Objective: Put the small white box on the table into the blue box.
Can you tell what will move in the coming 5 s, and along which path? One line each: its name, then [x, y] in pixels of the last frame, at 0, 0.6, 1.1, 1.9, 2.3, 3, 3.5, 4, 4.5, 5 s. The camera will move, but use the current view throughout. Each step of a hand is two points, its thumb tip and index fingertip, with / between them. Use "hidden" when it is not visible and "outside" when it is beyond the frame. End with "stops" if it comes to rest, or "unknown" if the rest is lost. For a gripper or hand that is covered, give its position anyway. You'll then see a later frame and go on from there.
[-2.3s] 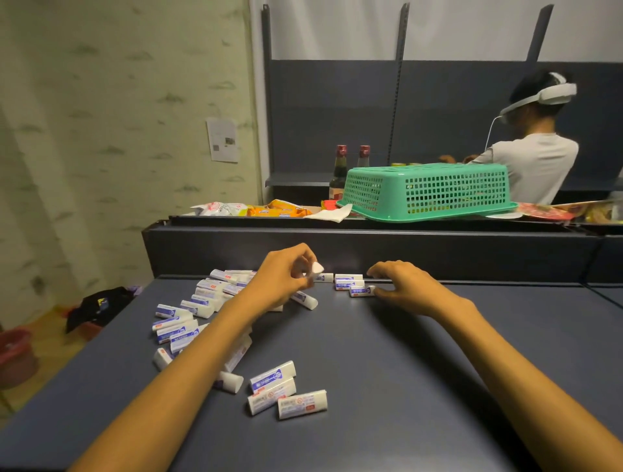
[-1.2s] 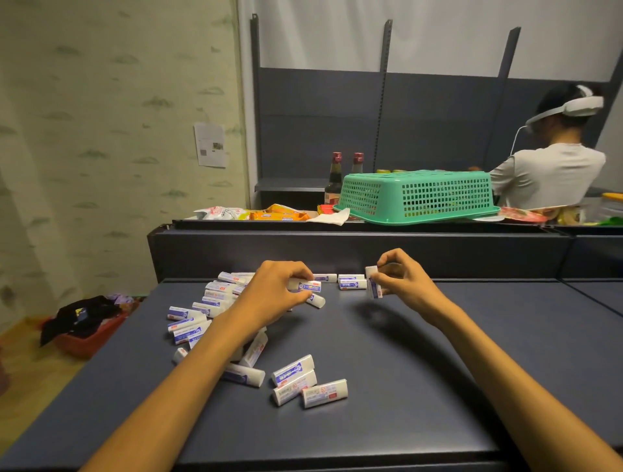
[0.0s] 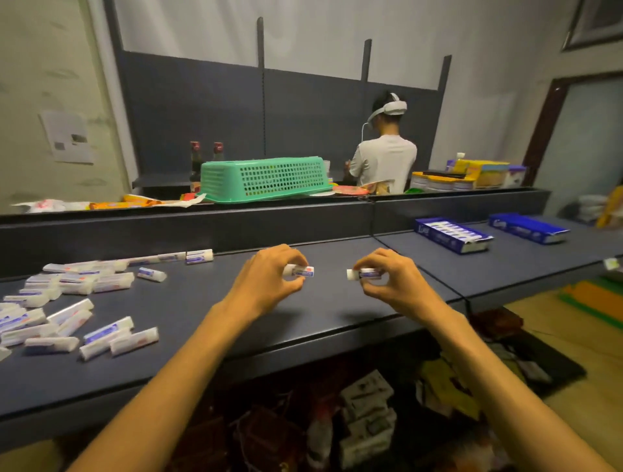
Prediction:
small white box with blue label: [300, 272] [493, 278] [496, 237] [474, 224] [473, 237] [465, 240] [470, 238] stops
small white box with blue label: [363, 274] [571, 291] [556, 241] [515, 217] [523, 215] [516, 216] [511, 226] [506, 230] stops
left hand: [301, 278]/[305, 270] [496, 285]/[496, 273] [501, 243]/[497, 231] [475, 227]/[469, 220] [473, 237]/[466, 233] [465, 241]/[461, 238] [467, 234]/[461, 230] [468, 233]/[461, 229] [464, 230]/[457, 227] [462, 229]/[453, 224]
right hand: [361, 285]/[355, 271] [555, 299]/[547, 284] [543, 251]/[537, 238] [488, 227]/[480, 220] [488, 226]/[481, 219] [484, 226]/[476, 218] [484, 233]/[474, 229] [479, 236]/[469, 232] [478, 238]/[469, 235] [483, 235]/[471, 237]

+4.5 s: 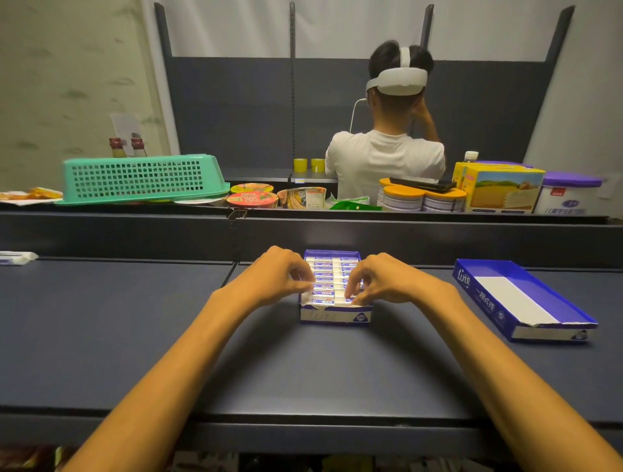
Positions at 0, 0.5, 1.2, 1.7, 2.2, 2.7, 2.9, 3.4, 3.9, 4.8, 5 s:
left hand: [313, 283]/[314, 275] [317, 280]/[317, 268] [233, 296]/[225, 267] outside outside outside outside outside outside outside outside
right hand: [349, 300]/[345, 291] [347, 298]/[347, 294] [282, 296]/[276, 260] [34, 351]/[43, 299] outside outside outside outside outside/[1, 243] outside/[13, 260] outside/[8, 260]

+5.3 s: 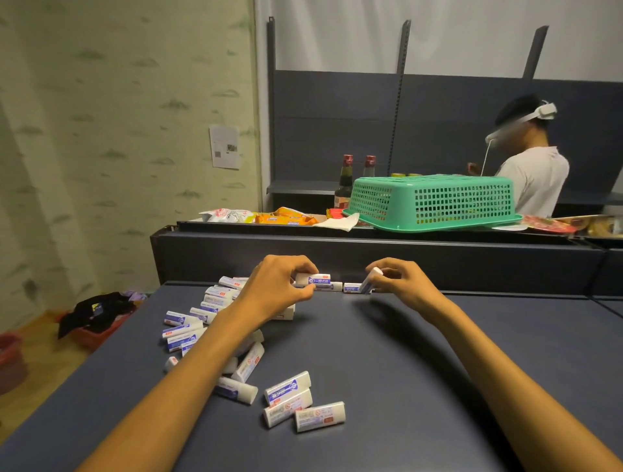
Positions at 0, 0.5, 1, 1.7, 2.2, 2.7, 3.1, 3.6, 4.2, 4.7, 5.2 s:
small white box with blue label: [313, 280] [314, 279] [311, 273] [457, 333] outside outside outside outside outside outside outside
small white box with blue label: [371, 280] [372, 273] [367, 270] [548, 346] outside outside outside outside outside outside outside
left hand: [314, 288]/[317, 274] [314, 285]/[318, 272] [312, 281]/[315, 269] [455, 342]/[458, 326] outside outside outside outside outside outside outside
right hand: [370, 277]/[366, 273] [367, 266]/[361, 256] [361, 284]/[361, 267] [543, 361]/[539, 334] outside outside outside outside outside outside outside

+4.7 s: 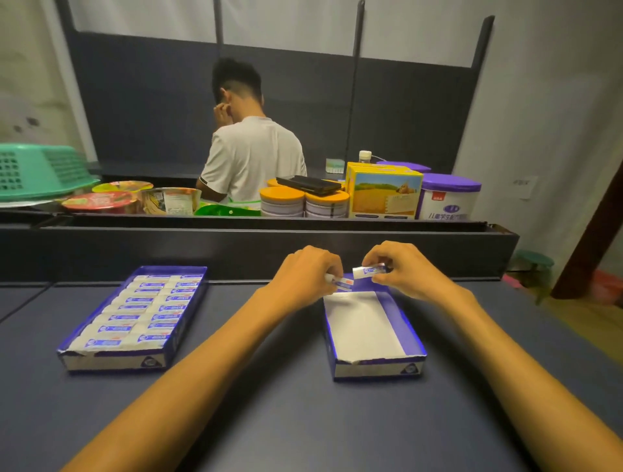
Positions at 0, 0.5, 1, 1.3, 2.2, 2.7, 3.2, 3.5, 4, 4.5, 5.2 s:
small white box with blue label: [370, 271] [373, 277] [374, 278] [373, 278] [336, 295] [335, 296] [337, 299] [337, 299] [337, 299] hidden hidden
left hand: [339, 284]/[340, 273] [344, 283]/[340, 274] [345, 283]/[334, 273] [346, 279]/[336, 269] [312, 280]/[310, 262] [311, 277]/[309, 258] [295, 279]/[291, 258] [273, 304]/[267, 272] [42, 463]/[46, 397] unknown
right hand: [367, 277]/[363, 264] [372, 284]/[366, 271] [372, 284]/[366, 271] [371, 284]/[365, 271] [336, 302]/[330, 286] [334, 294]/[328, 287] [353, 269]/[349, 256] [323, 298]/[320, 268] [156, 422]/[158, 361] outside outside

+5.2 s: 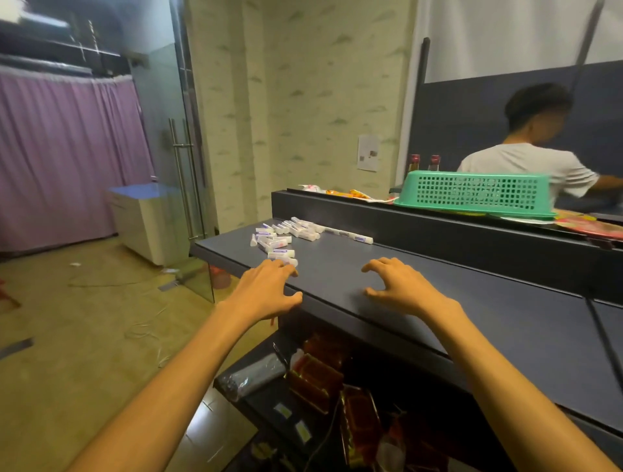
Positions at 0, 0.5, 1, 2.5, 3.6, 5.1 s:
small white box with blue label: [363, 238] [363, 238] [363, 238] [368, 239] [368, 242] outside
small white box with blue label: [309, 235] [309, 235] [309, 235] [320, 224] [324, 233] outside
left hand: [303, 291]/[299, 270] [304, 244]/[305, 229] [302, 233]/[308, 226] [320, 232]/[323, 223] [325, 238]/[329, 230] outside
right hand: [364, 288]/[362, 266] [347, 247]/[349, 231] [341, 238]/[345, 228] [364, 236]/[365, 233] [359, 247]/[359, 237] outside

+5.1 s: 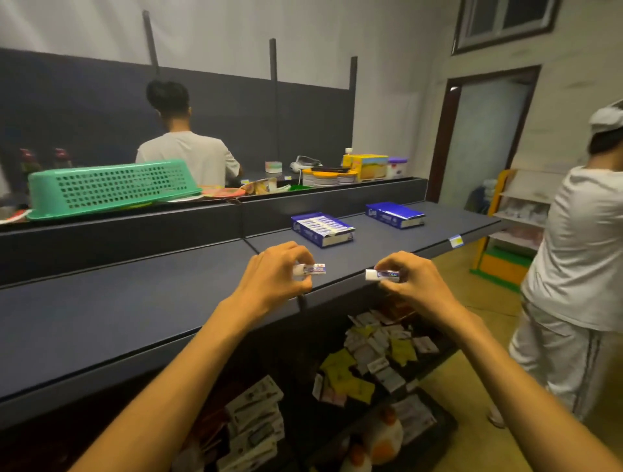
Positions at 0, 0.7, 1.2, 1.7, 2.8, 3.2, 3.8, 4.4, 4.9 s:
small white box with blue label: [384, 275] [442, 223] [422, 202] [399, 204] [385, 210] [385, 211] stops
small white box with blue label: [310, 270] [396, 223] [394, 205] [383, 203] [371, 201] [374, 202] [387, 213] stops
left hand: [311, 279]/[311, 266] [398, 230]/[396, 221] [395, 209]/[393, 202] [385, 206]/[383, 201] [373, 204]/[370, 199] [376, 205]/[373, 200] [389, 213]/[385, 209] [386, 215]/[382, 213] [387, 214]/[380, 209]
right hand: [380, 284]/[376, 271] [439, 229]/[436, 220] [420, 206]/[418, 200] [395, 211]/[392, 205] [382, 214]/[375, 211] [381, 213]/[374, 209] [393, 201]/[387, 193] stops

